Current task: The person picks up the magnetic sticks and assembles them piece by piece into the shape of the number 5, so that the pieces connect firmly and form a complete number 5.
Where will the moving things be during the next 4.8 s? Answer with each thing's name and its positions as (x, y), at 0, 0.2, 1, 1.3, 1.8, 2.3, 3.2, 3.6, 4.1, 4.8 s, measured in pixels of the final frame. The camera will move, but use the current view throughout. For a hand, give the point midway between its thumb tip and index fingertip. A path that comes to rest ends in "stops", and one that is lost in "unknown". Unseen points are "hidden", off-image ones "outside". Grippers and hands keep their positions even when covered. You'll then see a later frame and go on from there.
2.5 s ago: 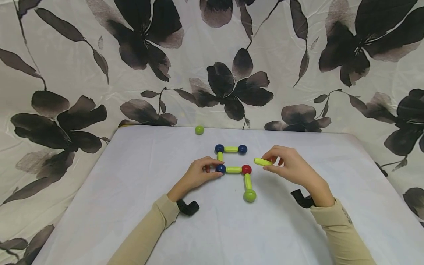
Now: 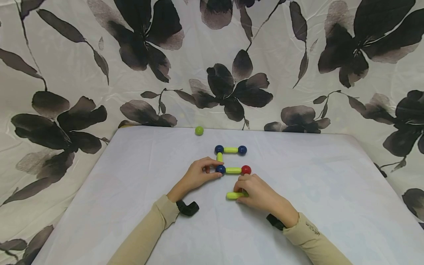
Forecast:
green magnetic ball: (199, 131) (199, 131) (199, 131) (199, 131) (199, 131) (199, 131) (198, 133) (197, 135) (197, 134) (216, 178)
left hand: (216, 169) (216, 169) (216, 169) (216, 169) (213, 166) (196, 133) (195, 135) (194, 134) (194, 134) (211, 176)
right hand: (230, 196) (230, 196) (240, 197) stops

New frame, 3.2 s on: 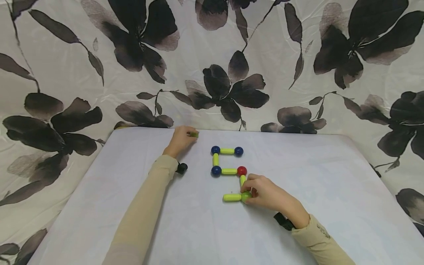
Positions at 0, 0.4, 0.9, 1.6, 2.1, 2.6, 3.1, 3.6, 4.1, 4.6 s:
green magnetic ball: (194, 134) (193, 136) (193, 136) (212, 179) (214, 192) (217, 196) stops
left hand: (192, 136) (190, 135) (190, 136) (207, 177) (210, 189) (213, 196) (214, 196) (213, 198) (211, 198) (210, 183)

